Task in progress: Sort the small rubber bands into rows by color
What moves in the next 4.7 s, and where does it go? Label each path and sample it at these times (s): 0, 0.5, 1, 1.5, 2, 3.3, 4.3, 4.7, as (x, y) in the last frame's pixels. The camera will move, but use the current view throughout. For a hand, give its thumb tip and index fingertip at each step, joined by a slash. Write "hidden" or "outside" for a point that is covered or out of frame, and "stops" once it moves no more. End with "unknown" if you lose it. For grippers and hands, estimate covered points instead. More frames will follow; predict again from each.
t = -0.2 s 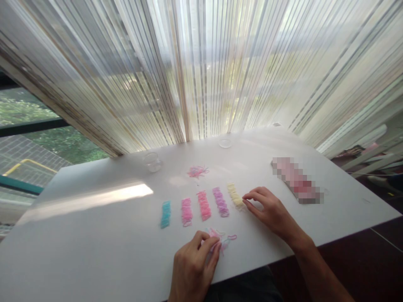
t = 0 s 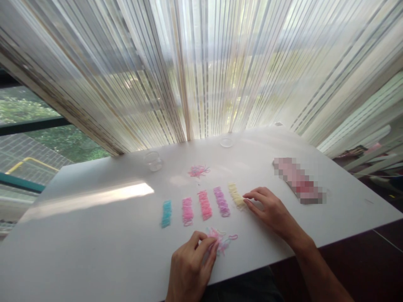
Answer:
yellow rubber band: hidden hidden hidden hidden hidden (226, 244) (242, 204) (245, 208)
left hand: (213, 244)/(216, 242) (206, 241)/(210, 238) (203, 242)/(208, 239) (202, 245)/(207, 242) (205, 248)/(210, 244) (211, 247)/(216, 246) (204, 248)/(207, 246) (204, 247)/(208, 246)
right hand: (247, 199)/(243, 199) (227, 232)/(225, 236) (243, 210)/(240, 215) (244, 204)/(239, 207) (221, 247)/(220, 252) (232, 239)/(229, 243) (246, 201)/(244, 204) (249, 205)/(247, 208)

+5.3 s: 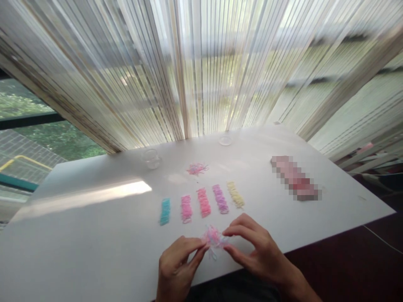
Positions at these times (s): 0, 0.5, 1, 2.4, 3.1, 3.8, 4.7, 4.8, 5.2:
pink rubber band: hidden hidden (208, 237) (184, 221) hidden hidden hidden hidden hidden
pink rubber band: hidden hidden hidden hidden hidden (216, 240) (187, 220) (186, 220) hidden
left hand: (204, 247)/(207, 247) (205, 245)/(207, 241) (204, 241)/(208, 237) (179, 227)/(181, 220) (204, 240)/(209, 231) (211, 246)/(214, 237) (184, 222)/(182, 216) (184, 224)/(183, 218) (207, 238)/(210, 232)
right hand: (227, 240)/(224, 235) (218, 240)/(214, 240) (217, 237)/(214, 237) (227, 227)/(222, 231) (225, 244)/(224, 245) (228, 245)/(227, 252) (227, 236)/(223, 241) (226, 236)/(222, 240) (220, 236)/(218, 240)

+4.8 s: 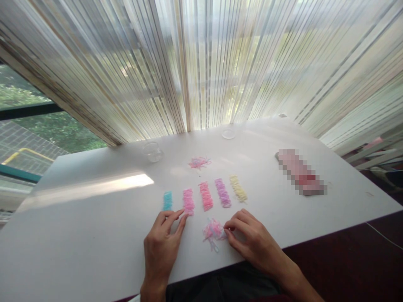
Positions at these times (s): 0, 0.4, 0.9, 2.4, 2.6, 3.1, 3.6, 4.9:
purple rubber band: hidden hidden hidden hidden (218, 232) (243, 211) (208, 217) (243, 221)
turquoise rubber band: hidden hidden hidden hidden hidden (210, 232) (193, 229) (168, 216)
left hand: (186, 217)/(185, 211) (209, 231)/(212, 225) (206, 231)/(210, 228) (207, 233)/(210, 225) (208, 233)/(212, 228) (207, 233)/(210, 232) (188, 235)/(191, 233) (164, 221)/(163, 218)
right hand: (228, 229)/(224, 233) (222, 229)/(220, 233) (221, 230)/(217, 233) (221, 233)/(217, 236) (223, 232)/(219, 236) (247, 210)/(244, 213) (210, 217)/(209, 221) (247, 221)/(244, 224)

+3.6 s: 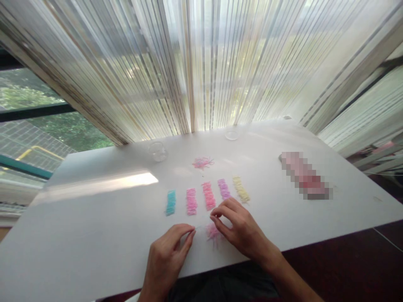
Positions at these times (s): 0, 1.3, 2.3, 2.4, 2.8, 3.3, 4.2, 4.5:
purple rubber band: (211, 216) (246, 222) (236, 220) (235, 220) (230, 205) hidden hidden hidden
turquoise rubber band: (196, 228) (172, 215) (172, 215) (172, 215) (172, 215) (172, 215) hidden hidden
turquoise rubber band: hidden hidden hidden hidden hidden (211, 223) (169, 214) (173, 213)
left hand: (191, 233)/(194, 231) (168, 219)/(167, 216) (212, 226)/(214, 227) (212, 226)/(213, 225) (210, 226)/(213, 227) (210, 225)/(211, 224) (166, 220)/(165, 214) (172, 220)/(168, 212)
right hand: (213, 217)/(211, 221) (249, 222)/(247, 225) (243, 223)/(239, 225) (242, 221)/(237, 223) (236, 206)/(229, 207) (220, 227)/(216, 224) (235, 228)/(229, 230) (235, 228)/(230, 230)

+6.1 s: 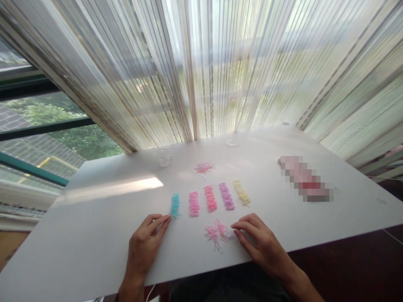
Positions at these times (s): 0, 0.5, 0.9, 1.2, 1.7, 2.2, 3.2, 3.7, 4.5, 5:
turquoise rubber band: hidden (228, 239) (229, 237) (232, 234) (173, 217) (174, 217) hidden hidden hidden hidden
turquoise rubber band: hidden hidden hidden hidden (219, 248) (219, 248) (221, 246) (187, 224) hidden hidden
left hand: (170, 222)/(171, 217) (183, 233)/(187, 224) (222, 238)/(226, 233) (226, 234)/(231, 235) (170, 220)/(171, 217) (188, 236)/(190, 227) (215, 247)/(218, 243) (185, 229)/(189, 227) (202, 233)/(207, 226) (206, 233)/(212, 225)
right hand: (237, 230)/(231, 230) (237, 235)/(231, 232) (236, 236)/(233, 240) (241, 235)/(236, 238) (238, 231)/(234, 234) (239, 231)/(235, 234) (230, 247)/(225, 251) (228, 234)/(220, 230) (234, 229)/(228, 228) (224, 231)/(220, 228)

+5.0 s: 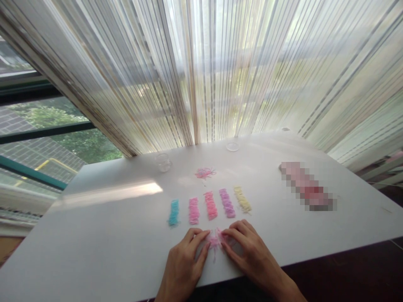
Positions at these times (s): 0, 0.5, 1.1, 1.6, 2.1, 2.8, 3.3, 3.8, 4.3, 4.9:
coral pink rubber band: hidden hidden hidden hidden (226, 232) (214, 216) (213, 219) hidden hidden hidden
pink rubber band: hidden hidden hidden hidden (215, 234) (206, 234) (208, 225) (204, 223) (192, 222) (194, 221)
left hand: (206, 241)/(212, 233) (215, 234)/(222, 230) (217, 238)/(223, 236) (216, 241)/(221, 239) (212, 239)/(216, 233) (202, 240)/(205, 236) (205, 230)/(208, 226) (202, 225)/(201, 223) (189, 225)/(187, 224) (193, 231)/(192, 226)
right hand: (225, 240)/(221, 236) (228, 238)/(225, 242) (231, 237)/(228, 239) (229, 239)/(226, 240) (231, 232)/(227, 234) (220, 218)/(217, 220) (229, 226)/(224, 228) (237, 233)/(232, 235) (236, 234)/(231, 237) (235, 238)/(232, 236)

